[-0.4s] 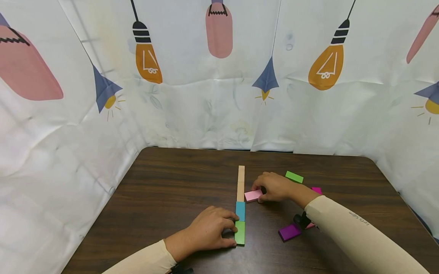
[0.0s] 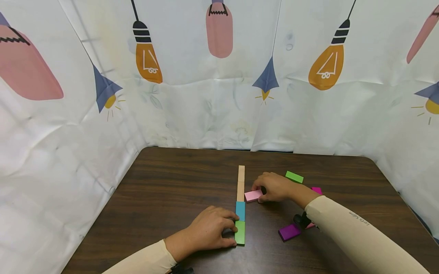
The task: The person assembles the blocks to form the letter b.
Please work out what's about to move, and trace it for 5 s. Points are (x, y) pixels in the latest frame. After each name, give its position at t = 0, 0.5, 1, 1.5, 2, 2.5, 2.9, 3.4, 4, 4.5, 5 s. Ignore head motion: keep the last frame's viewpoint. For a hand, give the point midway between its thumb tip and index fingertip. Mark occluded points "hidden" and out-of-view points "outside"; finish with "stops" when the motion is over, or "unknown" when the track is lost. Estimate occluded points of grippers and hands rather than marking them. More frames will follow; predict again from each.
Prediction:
right hand: (250, 199) (252, 196) (262, 190) (274, 185) (285, 181) (291, 179) (292, 179) (290, 179) (290, 181) (290, 183) (287, 186)

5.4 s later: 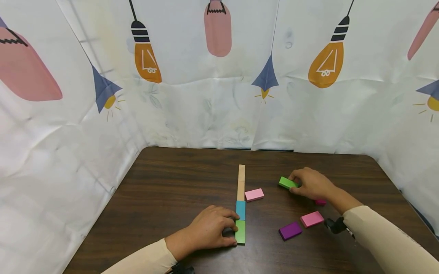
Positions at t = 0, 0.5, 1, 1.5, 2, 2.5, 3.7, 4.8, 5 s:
green block: (288, 183) (285, 187) (282, 190) (280, 192) (279, 193) (277, 196) stops
right hand: (285, 188) (282, 191) (279, 195) (277, 197) (276, 199) (273, 201) (271, 202) (278, 194) (283, 193)

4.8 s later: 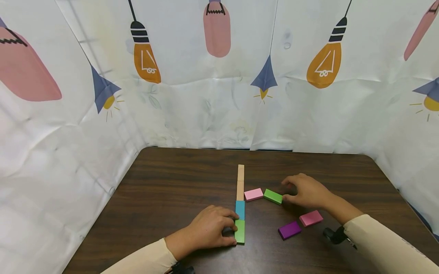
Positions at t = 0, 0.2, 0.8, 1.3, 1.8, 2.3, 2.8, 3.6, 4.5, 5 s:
magenta block: (317, 190) (317, 190) (317, 190) (317, 190) (317, 194) (317, 194) (317, 194) (307, 196) (296, 205) (294, 209)
right hand: (277, 194) (282, 192) (300, 192) (311, 194) (313, 196) (313, 197) (312, 197) (304, 199) (292, 208) (288, 212)

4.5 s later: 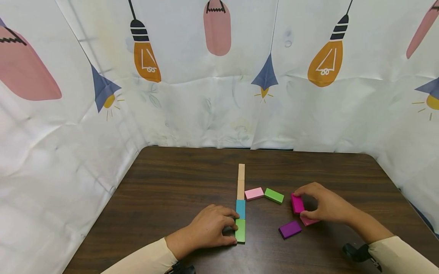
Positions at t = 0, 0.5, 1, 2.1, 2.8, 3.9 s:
magenta block: (297, 204) (295, 208) (293, 211) (290, 213) stops
right hand: (293, 208) (289, 211) (287, 214) (284, 216) stops

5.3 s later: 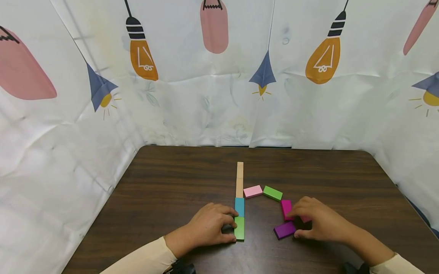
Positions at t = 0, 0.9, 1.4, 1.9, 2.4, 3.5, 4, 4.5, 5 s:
purple block: (285, 230) (285, 230) (284, 231) (281, 230) (273, 226) (258, 229) stops
right hand: (285, 230) (277, 236) (274, 236) (272, 235) (263, 231) (246, 235) (244, 237) (242, 238) (251, 230)

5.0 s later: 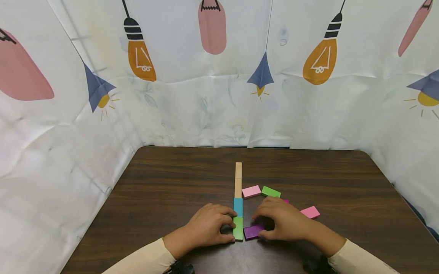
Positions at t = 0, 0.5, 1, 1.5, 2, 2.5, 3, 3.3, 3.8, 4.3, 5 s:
rose pink block: (310, 212) (310, 212) (310, 212) (310, 214) (310, 214) (310, 212) (304, 211) (300, 214) (290, 217) (283, 221) (278, 223)
right hand: (250, 230) (282, 215) (295, 214) (302, 218) (302, 218) (303, 217) (296, 216) (292, 218) (283, 221) (276, 225) (270, 228)

